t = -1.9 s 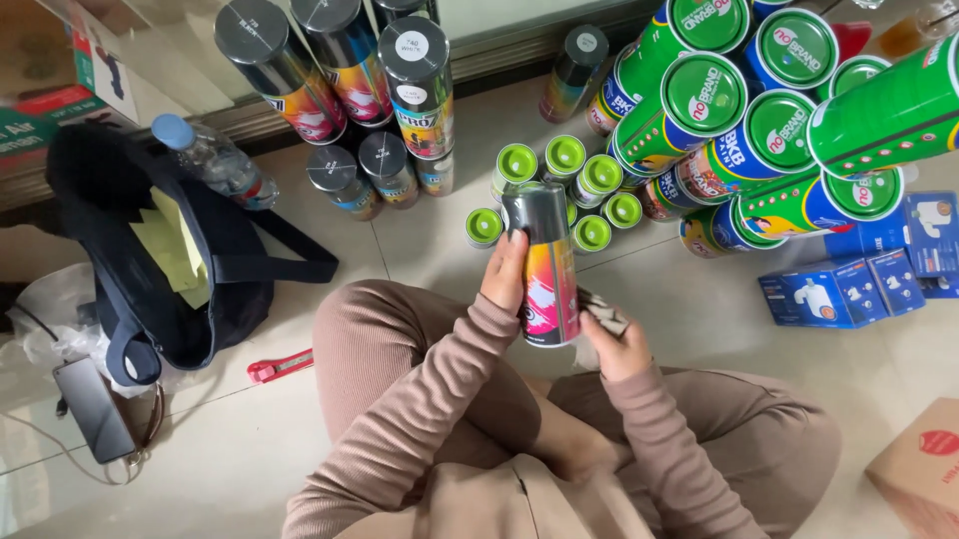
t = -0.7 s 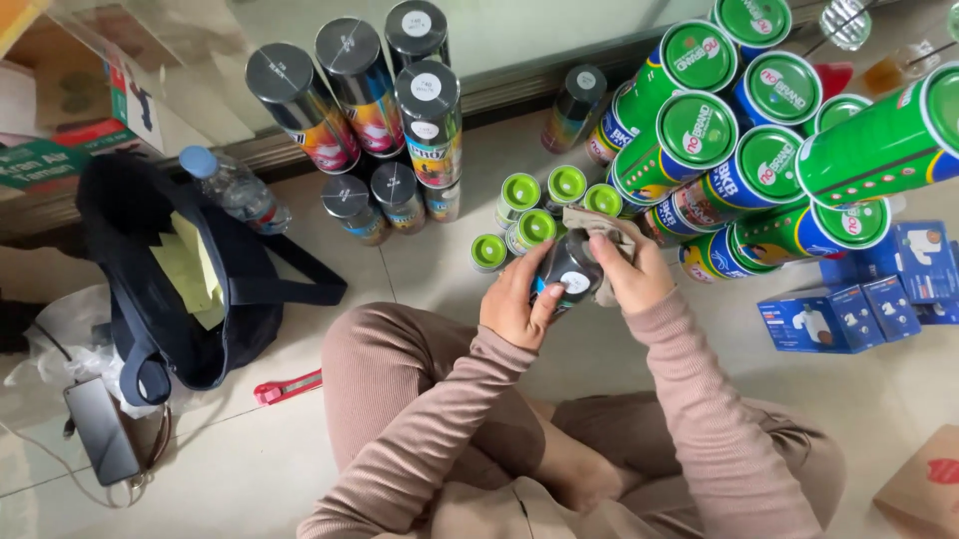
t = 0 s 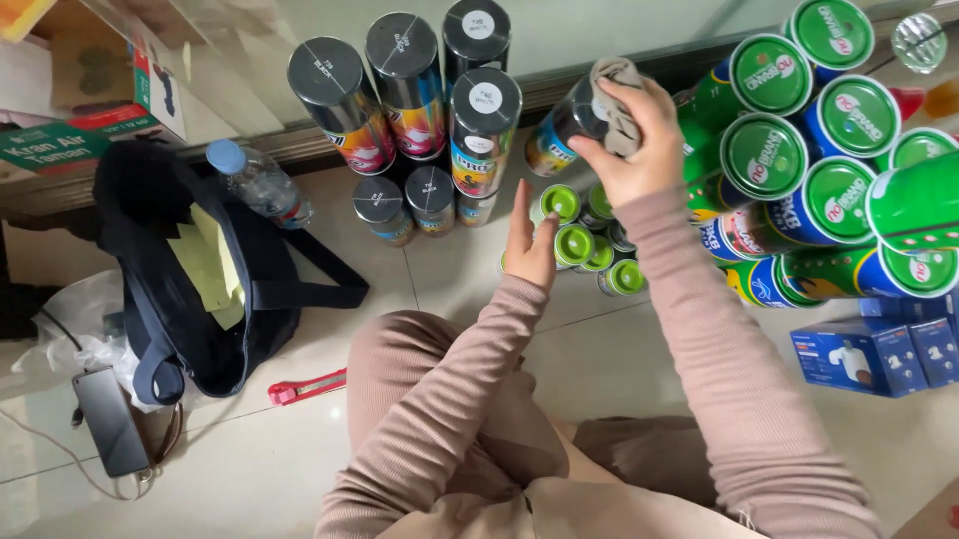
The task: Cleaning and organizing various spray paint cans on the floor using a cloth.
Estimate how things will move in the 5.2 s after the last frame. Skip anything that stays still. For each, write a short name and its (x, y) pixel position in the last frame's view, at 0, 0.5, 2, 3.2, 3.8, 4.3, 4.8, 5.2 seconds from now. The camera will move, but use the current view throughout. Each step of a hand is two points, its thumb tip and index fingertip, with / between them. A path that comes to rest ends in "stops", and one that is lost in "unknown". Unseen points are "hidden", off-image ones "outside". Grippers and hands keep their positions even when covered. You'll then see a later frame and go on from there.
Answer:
spray paint can with black cap: (569, 127) (524, 137) (526, 150) stops
spray paint can with black cap: (619, 118) (619, 118) (607, 298) (599, 333) (586, 333) (576, 323) (586, 335) (600, 313)
beige cleaning cloth: (617, 102) (533, 126) (670, 285) (665, 301) (636, 301) (641, 361) (642, 279) (660, 269)
left hand: (550, 218)/(522, 183) (532, 205)/(518, 177) (626, 343)/(611, 257) (578, 302)/(597, 283) (584, 298)/(574, 267) (557, 275)/(571, 266) (568, 285)/(604, 297) (607, 306)/(597, 285)
right hand: (573, 143)/(602, 88) (519, 152)/(530, 119) (615, 334)/(641, 258) (649, 317)/(658, 277) (619, 303)/(612, 298) (610, 358)/(619, 338) (612, 288)/(620, 260) (634, 260)/(648, 237)

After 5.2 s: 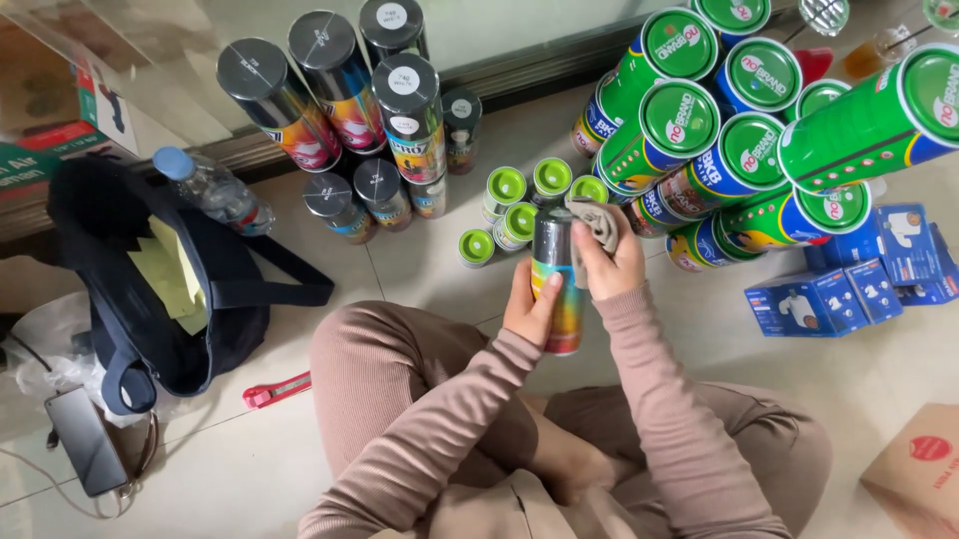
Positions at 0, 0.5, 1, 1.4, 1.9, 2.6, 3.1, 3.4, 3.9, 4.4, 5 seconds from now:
spray paint can with black cap: (557, 283) (543, 271) (557, 287) (552, 280) (569, 280) (554, 285) (550, 285) (533, 281) (562, 293) (577, 338) (588, 317)
beige cleaning cloth: (595, 226) (541, 329) (647, 264) (546, 266) (599, 240) (586, 268) (557, 339) (535, 358) (621, 335) (636, 266) (640, 241)
left hand: (556, 271)/(549, 254) (530, 234)/(560, 249) (528, 256)/(576, 276) (524, 254)/(540, 233) (562, 273)/(556, 254) (535, 251)/(558, 255) (538, 251)/(560, 266) (527, 252)/(557, 282) (541, 256)/(588, 272) (587, 290)/(613, 317) (567, 283)/(608, 288)
right hand: (569, 219)/(582, 198) (523, 348)/(520, 313) (624, 268)/(695, 216) (541, 277)/(539, 232) (579, 233)/(608, 190) (570, 275)/(583, 229) (534, 339)/(532, 309) (521, 360)/(505, 348) (619, 350)/(632, 290) (621, 260)/(585, 233) (598, 242)/(597, 232)

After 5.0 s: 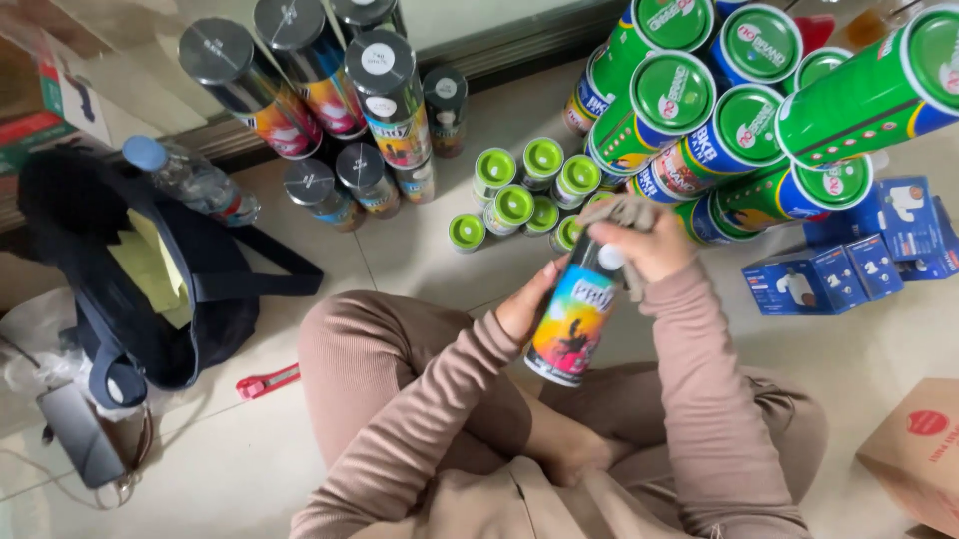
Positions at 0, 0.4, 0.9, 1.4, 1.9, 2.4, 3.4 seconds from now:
spray paint can with black cap: (578, 307) (572, 291) (581, 293) (569, 288) (543, 270) (556, 288) (544, 284)
beige cleaning cloth: (629, 228) (611, 249) (628, 224) (623, 215) (575, 345) (588, 310) (573, 245)
left hand: (556, 273)/(599, 276) (551, 261)/(571, 250) (574, 269)/(591, 245) (582, 259)/(585, 251) (523, 246)/(541, 244) (557, 293)/(545, 246) (519, 258)/(509, 221)
right hand: (586, 229)/(585, 220) (577, 264)/(583, 227) (593, 212)/(589, 202) (586, 203)/(592, 208) (564, 349)/(575, 300) (567, 248)/(551, 243) (544, 266)/(551, 214)

